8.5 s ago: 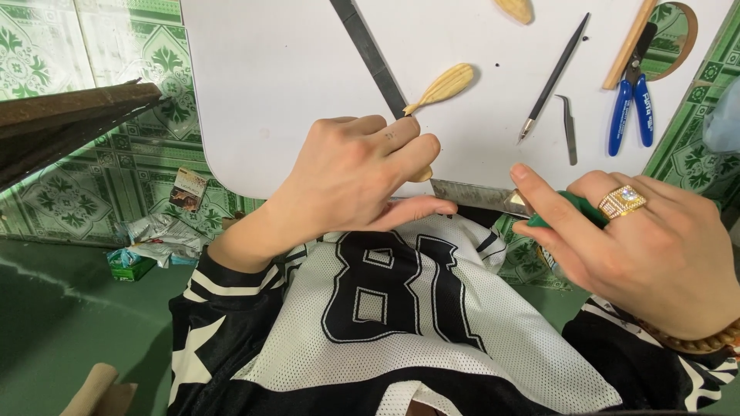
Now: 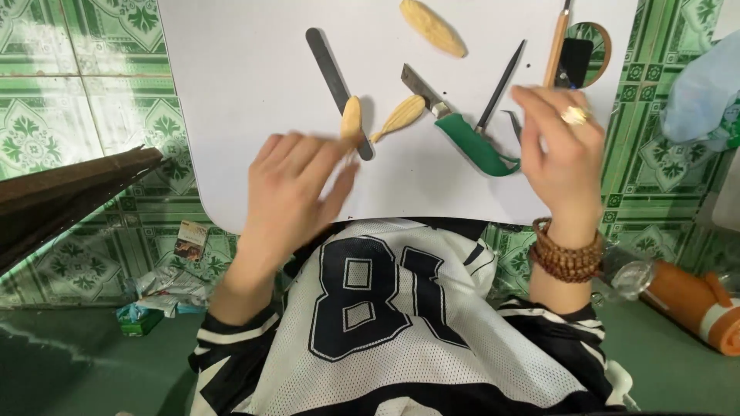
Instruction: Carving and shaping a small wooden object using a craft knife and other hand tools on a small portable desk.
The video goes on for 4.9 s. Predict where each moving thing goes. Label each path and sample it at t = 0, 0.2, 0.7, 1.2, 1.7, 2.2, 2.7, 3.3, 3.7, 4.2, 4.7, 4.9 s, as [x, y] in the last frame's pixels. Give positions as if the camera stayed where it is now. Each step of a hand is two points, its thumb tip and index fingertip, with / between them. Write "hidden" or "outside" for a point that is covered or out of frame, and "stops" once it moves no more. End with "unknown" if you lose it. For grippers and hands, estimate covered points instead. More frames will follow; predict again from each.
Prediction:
small pale wooden piece: [350, 120] [353, 121] [347, 118] [366, 121] [444, 48] [477, 28] [487, 26] [494, 23] [489, 41] [481, 25] [481, 15] [479, 11]
slim black craft knife: [501, 87] [501, 87] [512, 105] [506, 121] [554, 111] [551, 59] [552, 45] [554, 35] [551, 54] [557, 42] [548, 33] [548, 29]
left hand: [351, 167]/[357, 152] [359, 144]/[344, 119] [342, 133]/[342, 111] [378, 147]/[388, 117] [531, 158]/[477, 58] [573, 99]/[487, 16] [579, 71]/[487, 5] [572, 67]/[489, 6] [570, 92]/[488, 24] [560, 93]/[475, 22] [555, 63]/[470, 16] [558, 53]/[470, 8]
right hand: [538, 111]/[518, 97] [506, 123]/[482, 108] [528, 100]/[525, 110] [514, 128]/[506, 89] [543, 131]/[538, 56] [578, 104]/[541, 34] [576, 77]/[536, 22] [575, 53]/[546, 28] [558, 90]/[538, 42] [559, 71]/[542, 23] [559, 58]/[544, 15] [560, 53]/[549, 12]

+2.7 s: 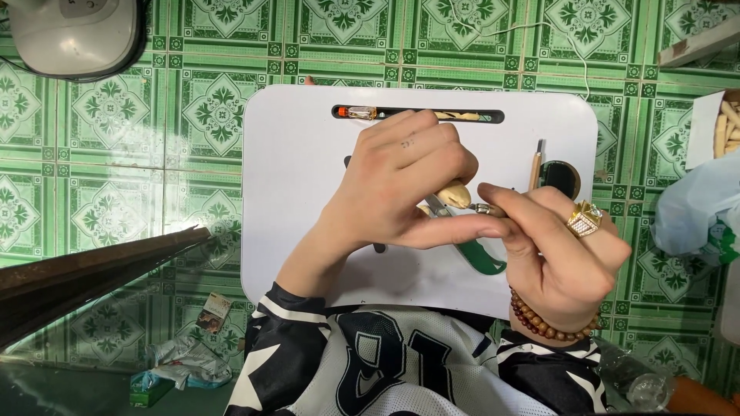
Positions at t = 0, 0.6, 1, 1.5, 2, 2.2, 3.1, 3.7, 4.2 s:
small pale wooden piece: [454, 194] [459, 192] [457, 201] [452, 192] [452, 187] [451, 185] [461, 172] stops
slim black craft knife: [489, 209] [492, 202] [491, 213] [492, 207] [489, 201] [489, 198] [494, 182] stops
left hand: [505, 224]/[455, 182] [502, 222]/[458, 181] [504, 234]/[457, 190] [497, 235]/[450, 188] [492, 218]/[447, 184] [494, 213]/[447, 180] [497, 195]/[441, 175] [501, 190]/[440, 170] [491, 184]/[440, 168]
right hand: [511, 223]/[491, 185] [511, 209]/[499, 187] [504, 228]/[494, 195] [502, 218]/[494, 186] [503, 209]/[496, 181] [504, 206]/[499, 179] [497, 198]/[511, 163] stops

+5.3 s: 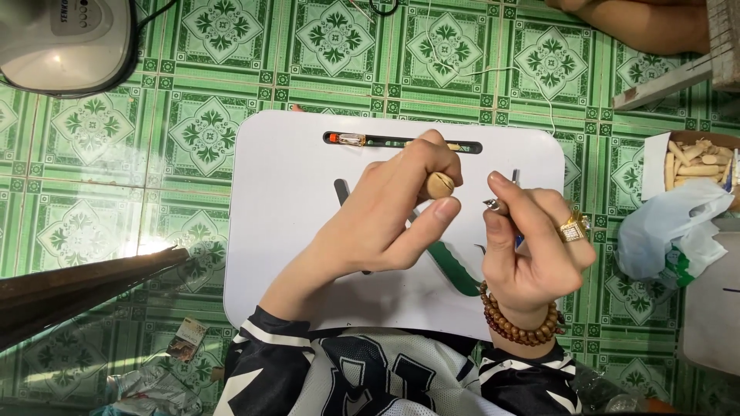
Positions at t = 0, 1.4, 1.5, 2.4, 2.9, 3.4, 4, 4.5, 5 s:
small pale wooden piece: [438, 184] [461, 199] [462, 199] [465, 196] [464, 192] [466, 189] [464, 185] [460, 182] [470, 182]
left hand: [453, 200]/[447, 179] [480, 225]/[467, 185] [480, 223]/[466, 185] [485, 223]/[466, 181] [489, 220]/[462, 177] [493, 218]/[460, 171] [486, 213]/[451, 180] [485, 210]/[444, 182] [491, 207]/[456, 177]
right hand: [497, 208]/[503, 178] [498, 228]/[506, 199] [497, 228]/[506, 199] [494, 227]/[503, 196] [496, 226]/[504, 193] [501, 226]/[510, 192] [496, 225]/[506, 192] [494, 221]/[504, 188] [499, 218]/[509, 188]

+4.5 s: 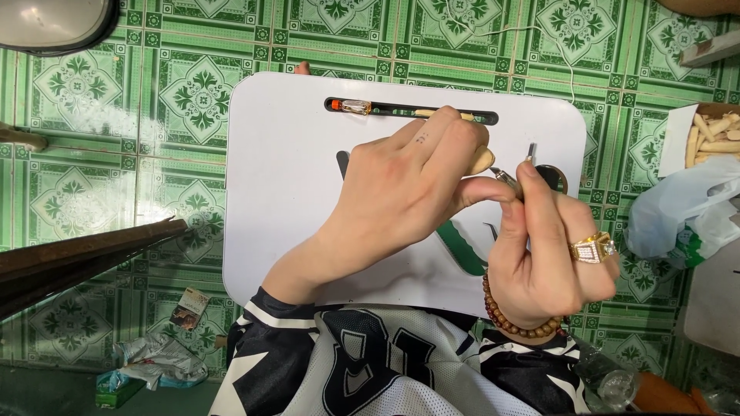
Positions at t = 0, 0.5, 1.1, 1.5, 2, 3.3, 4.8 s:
small pale wooden piece: [482, 159] [493, 161] [483, 155] [486, 168] [487, 176] [493, 160] [490, 185]
slim black craft knife: [509, 181] [518, 181] [509, 170] [521, 189] [522, 199] [524, 187] [525, 202]
left hand: [510, 194]/[462, 159] [517, 190]/[476, 153] [508, 180]/[468, 153] [514, 199]/[487, 155] [517, 207]/[487, 166] [519, 188]/[486, 137] [515, 210]/[469, 176]
right hand: [519, 205]/[530, 167] [524, 202]/[535, 167] [518, 189]/[531, 161] [528, 206]/[533, 173] [532, 210]/[540, 180] [526, 180]/[540, 170] [535, 216]/[533, 180]

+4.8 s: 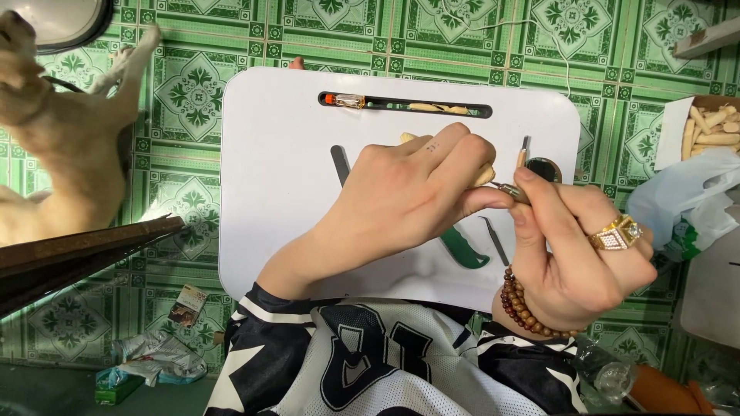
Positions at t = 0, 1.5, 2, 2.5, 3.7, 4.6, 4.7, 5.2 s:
small pale wooden piece: [482, 176] [472, 170] [479, 190] [477, 189] [475, 192] [477, 176] [476, 180] [470, 189]
slim black craft knife: [517, 193] [509, 215] [518, 212] [514, 210] [510, 206] [512, 201] [511, 205] [509, 211]
left hand: [507, 200]/[462, 168] [503, 233]/[453, 171] [513, 226]/[463, 180] [515, 224]/[451, 186] [515, 221]/[449, 182] [517, 213]/[461, 161] [515, 218]/[462, 163] [509, 224]/[458, 185]
right hand: [526, 206]/[525, 171] [528, 221]/[512, 194] [528, 220]/[530, 188] [521, 210]/[524, 195] [523, 205]/[516, 187] [526, 201]/[528, 187] [527, 204]/[527, 189] [519, 207]/[524, 193]

